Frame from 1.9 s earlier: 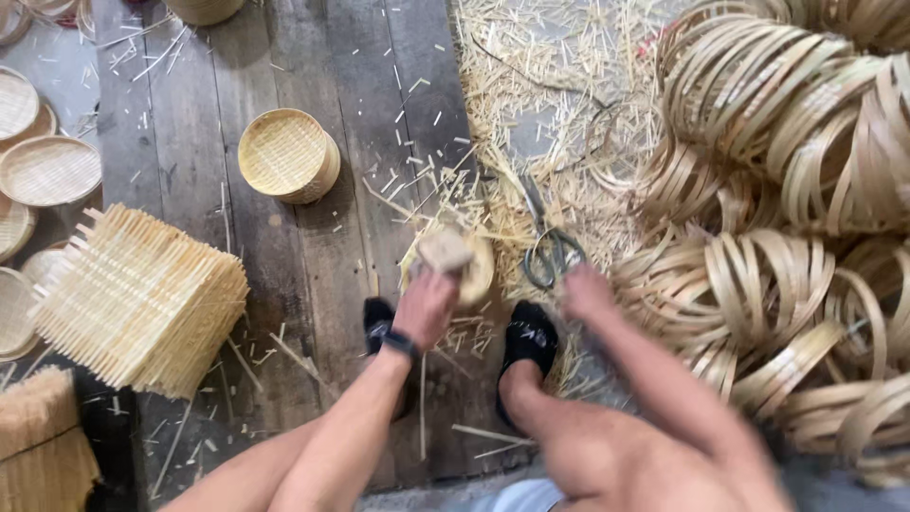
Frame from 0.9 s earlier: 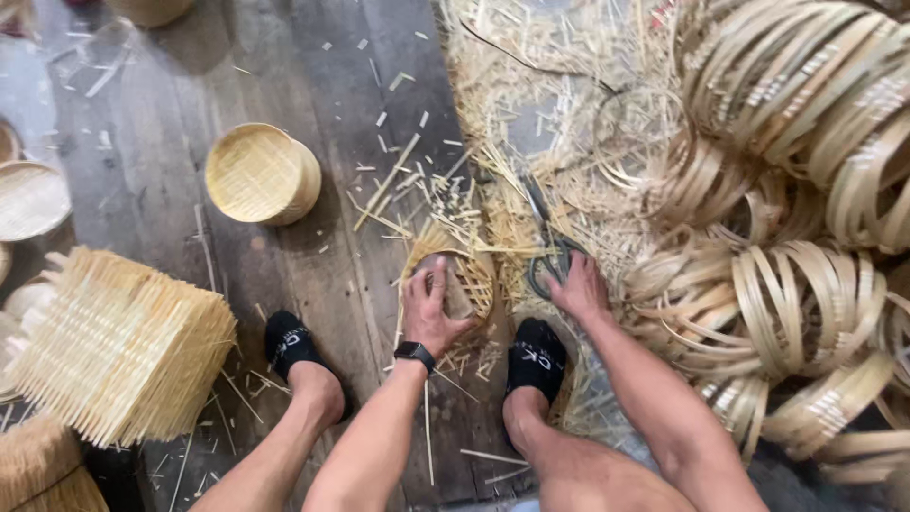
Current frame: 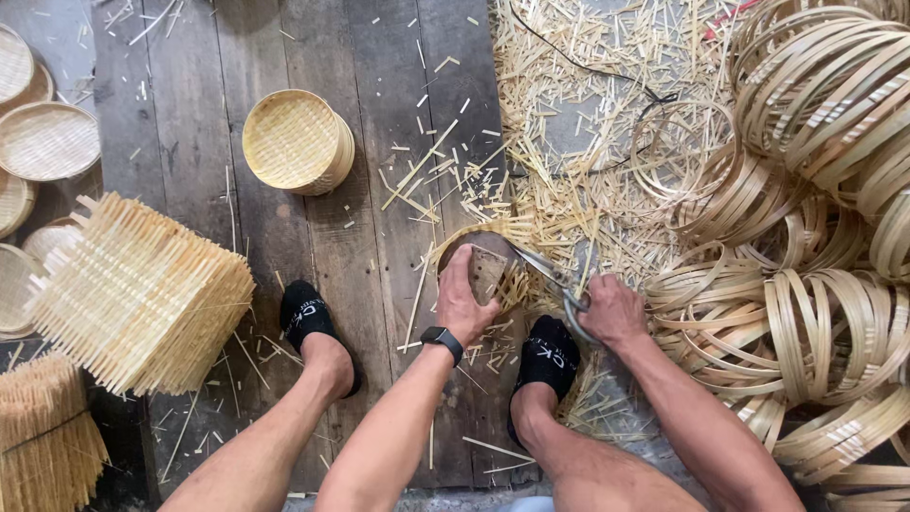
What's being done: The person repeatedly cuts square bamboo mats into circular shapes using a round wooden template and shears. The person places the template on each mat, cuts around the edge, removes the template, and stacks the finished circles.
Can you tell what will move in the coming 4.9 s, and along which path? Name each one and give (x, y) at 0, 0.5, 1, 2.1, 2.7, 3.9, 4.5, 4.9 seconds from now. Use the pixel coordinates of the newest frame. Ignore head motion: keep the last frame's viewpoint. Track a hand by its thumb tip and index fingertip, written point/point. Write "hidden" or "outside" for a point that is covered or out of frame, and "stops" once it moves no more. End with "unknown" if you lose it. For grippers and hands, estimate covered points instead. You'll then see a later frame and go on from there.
large metal shears: (556, 283) (545, 273) (555, 272) (548, 264) (565, 277) (549, 278) (540, 280) (569, 256)
round wooden template with block handle: (479, 269) (484, 271) (477, 275) (476, 277) (478, 281) (471, 290) stops
round woven bamboo tray: (492, 256) (491, 265) (477, 267) (474, 261) (475, 264) (471, 285) stops
left hand: (493, 299)/(465, 246) (479, 309)/(484, 250) (491, 310)/(495, 264) (489, 298)/(463, 251) (484, 301)/(464, 251) (492, 320)/(471, 267) (474, 329)/(500, 287) (462, 272)/(435, 244)
right hand: (565, 296)/(592, 293) (555, 284)/(584, 273) (568, 278)/(580, 267) (559, 287)/(585, 266) (565, 298)/(603, 276) (561, 282)/(575, 272) (556, 285)/(570, 272) (575, 279)/(592, 283)

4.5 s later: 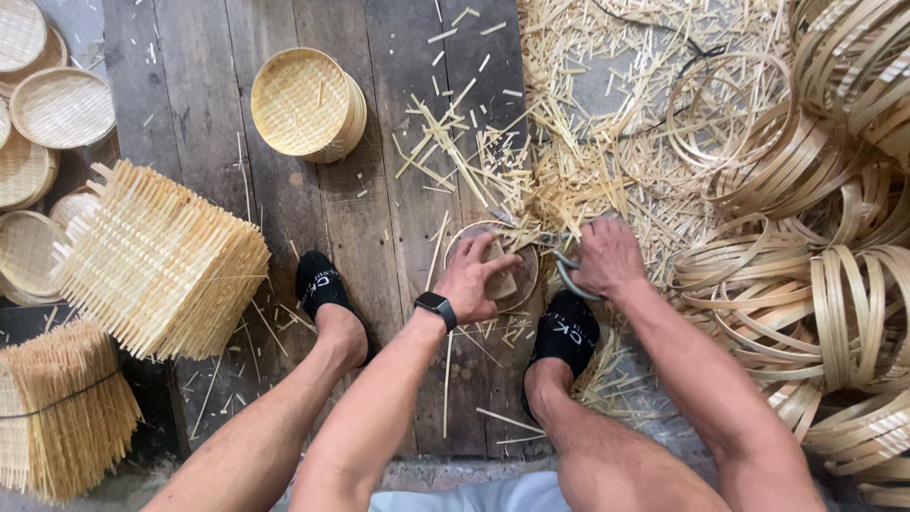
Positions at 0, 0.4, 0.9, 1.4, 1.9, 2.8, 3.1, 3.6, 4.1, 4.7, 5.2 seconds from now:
large metal shears: (563, 253) (594, 228) (611, 217) stops
round wooden template with block handle: (493, 269) (489, 268) (500, 282) (496, 278) (497, 280) (483, 263) (505, 255) (502, 242) (498, 239) (509, 240) (507, 269)
round woven bamboo tray: (493, 265) (489, 264) (500, 277) (495, 276) (498, 278) (486, 260) (494, 241) (494, 220) (491, 217) (505, 218) (482, 246)
left hand: (491, 302)/(520, 260) (481, 244)/(453, 213) (496, 237)/(493, 231) (472, 225)/(466, 217) (466, 268)/(454, 265) (482, 293)/(482, 286) (473, 265)/(471, 250) (472, 220)/(471, 216) (467, 210)/(470, 220) (494, 208)/(489, 212) (466, 211)/(468, 210)
right hand: (580, 258)/(595, 245) (600, 253)/(619, 257) (533, 268)/(540, 263) (530, 270)/(548, 258) (537, 270)/(540, 268) (523, 281)/(524, 285) (496, 283)/(537, 235) (483, 266)/(534, 234) (481, 265)/(530, 234) (491, 260)/(528, 236) (508, 283)/(533, 246)

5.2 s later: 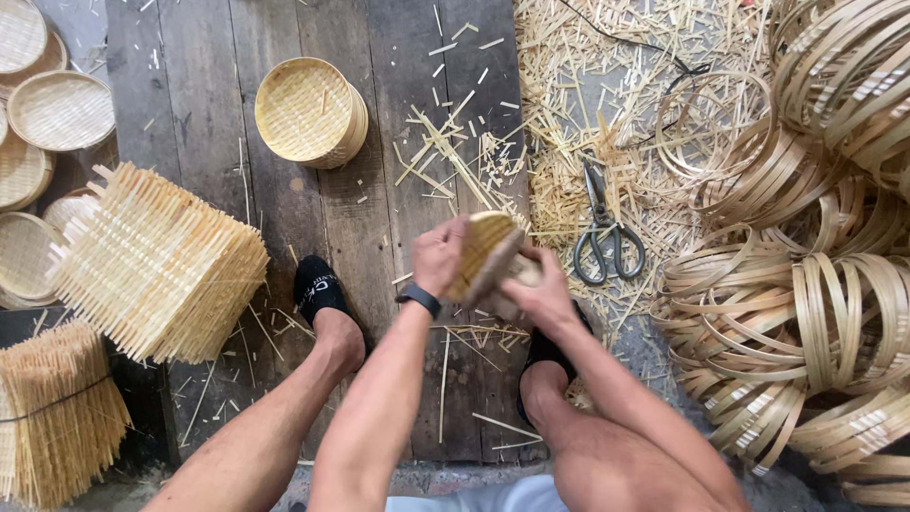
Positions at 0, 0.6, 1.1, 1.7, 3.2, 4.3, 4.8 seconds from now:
round wooden template with block handle: (506, 273) (497, 270) (478, 246) stops
round woven bamboo tray: (479, 253) (413, 255) (472, 277) (478, 281) (304, 99) stops
square woven bamboo mat: (146, 260) (146, 260) (146, 260) (146, 260) (146, 260) (138, 232) (94, 214)
left hand: (464, 219)/(465, 218) (361, 213)/(381, 222) (448, 224)/(450, 234) (434, 266)/(433, 261) (335, 149)/(339, 143) (191, 279)/(149, 247) (102, 248)/(101, 232)
right hand: (504, 289)/(528, 254) (545, 269)/(540, 247) (531, 252)/(534, 236) (524, 256)/(524, 258) (554, 317)/(551, 313) (540, 290)/(542, 286) (541, 289)/(542, 286)

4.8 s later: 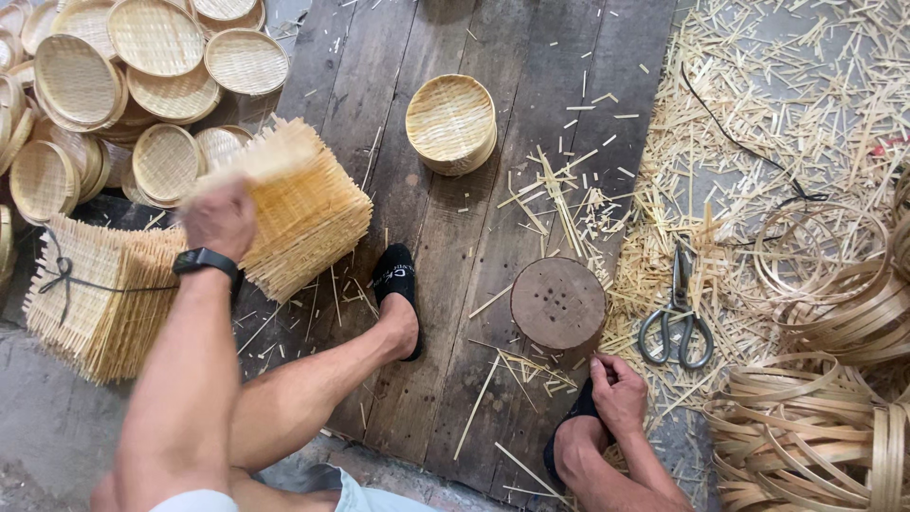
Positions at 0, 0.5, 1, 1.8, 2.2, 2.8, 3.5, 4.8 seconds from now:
square woven bamboo mat: (256, 162) (562, 300) (556, 313) (570, 314) stops
thin bamboo hoop: hidden hidden hidden (836, 260) (716, 302) (593, 423) (570, 322) (555, 307)
left hand: (246, 191)/(250, 177) (532, 364)/(553, 348) (503, 308)/(500, 296) (478, 279)/(461, 253) (654, 324)/(670, 312) (562, 264)/(544, 333) (527, 243)/(534, 266) (514, 287)/(510, 279)
right hand: (596, 362)/(596, 359) (616, 319)/(610, 315) (600, 333)/(604, 327) (789, 296)/(793, 290) (697, 326)/(716, 320) (570, 343)/(571, 330) (659, 280)/(623, 287) (606, 314)/(614, 309)

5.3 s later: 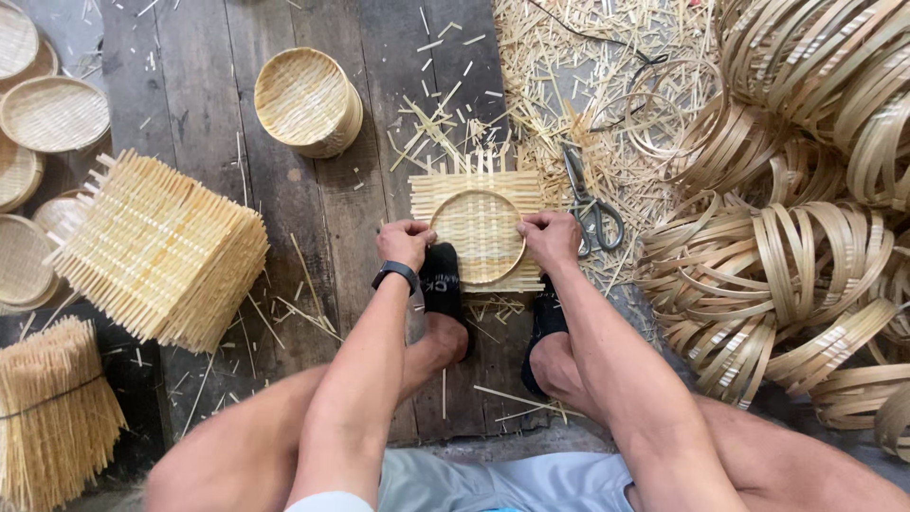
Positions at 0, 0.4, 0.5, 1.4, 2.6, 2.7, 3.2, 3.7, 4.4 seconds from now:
large metal shears: (586, 203) (586, 203) (586, 203) (586, 203) (586, 203) (586, 203) (579, 209) (560, 239) (545, 228)
round wooden template with block handle: hidden hidden hidden hidden (476, 199) (470, 229) (465, 240) (477, 239) (478, 242)
square woven bamboo mat: (476, 229) (476, 229) (476, 229) (494, 208) (503, 211) (488, 202) (484, 209) (505, 225) (486, 217)
left hand: (432, 233)/(424, 226) (434, 235)/(428, 227) (434, 235)/(428, 228) (478, 203)/(475, 200) (478, 239)/(478, 239) (462, 272)/(475, 259) (493, 255)/(443, 206) (487, 274)/(468, 203) (487, 275)/(474, 208)
right hand: (520, 226)/(527, 220) (520, 225)/(528, 218) (519, 225)/(527, 218) (459, 296)/(457, 249) (627, 229)/(627, 235) (596, 244)/(597, 245) (570, 255)/(580, 248) (552, 268)/(575, 243) (563, 236)/(578, 232)

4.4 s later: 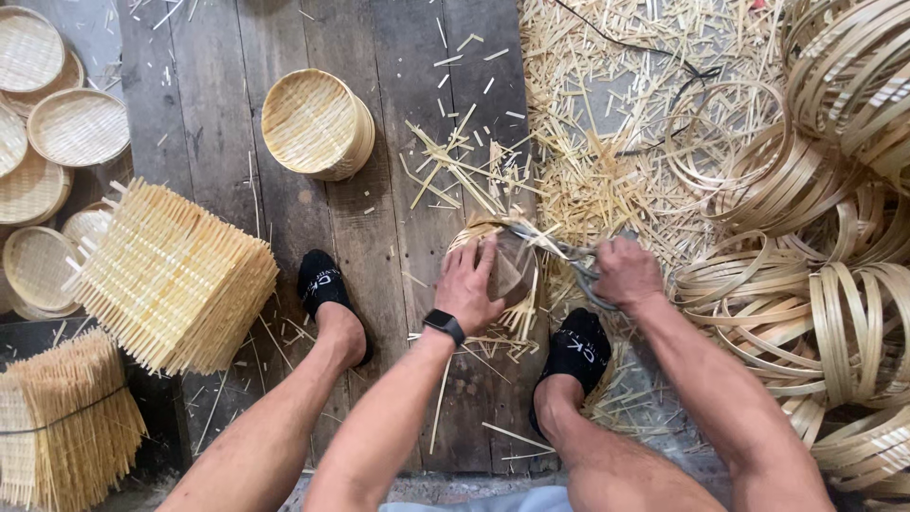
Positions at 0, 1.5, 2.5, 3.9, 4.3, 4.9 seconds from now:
large metal shears: (569, 259) (556, 256) (572, 266) (569, 263) (562, 267) (631, 280)
square woven bamboo mat: (500, 256) (495, 256) (496, 242) (500, 271) (500, 276) (497, 280)
left hand: (503, 303)/(492, 234) (480, 297)/(497, 245) (507, 302)/(483, 235) (498, 317)/(518, 266) (508, 316)/(524, 275) (486, 269)/(465, 247)
right hand: (590, 260)/(607, 256) (573, 265)/(599, 252) (580, 273)/(602, 269) (592, 274)/(603, 272) (575, 280)/(596, 257) (634, 301)/(657, 304)

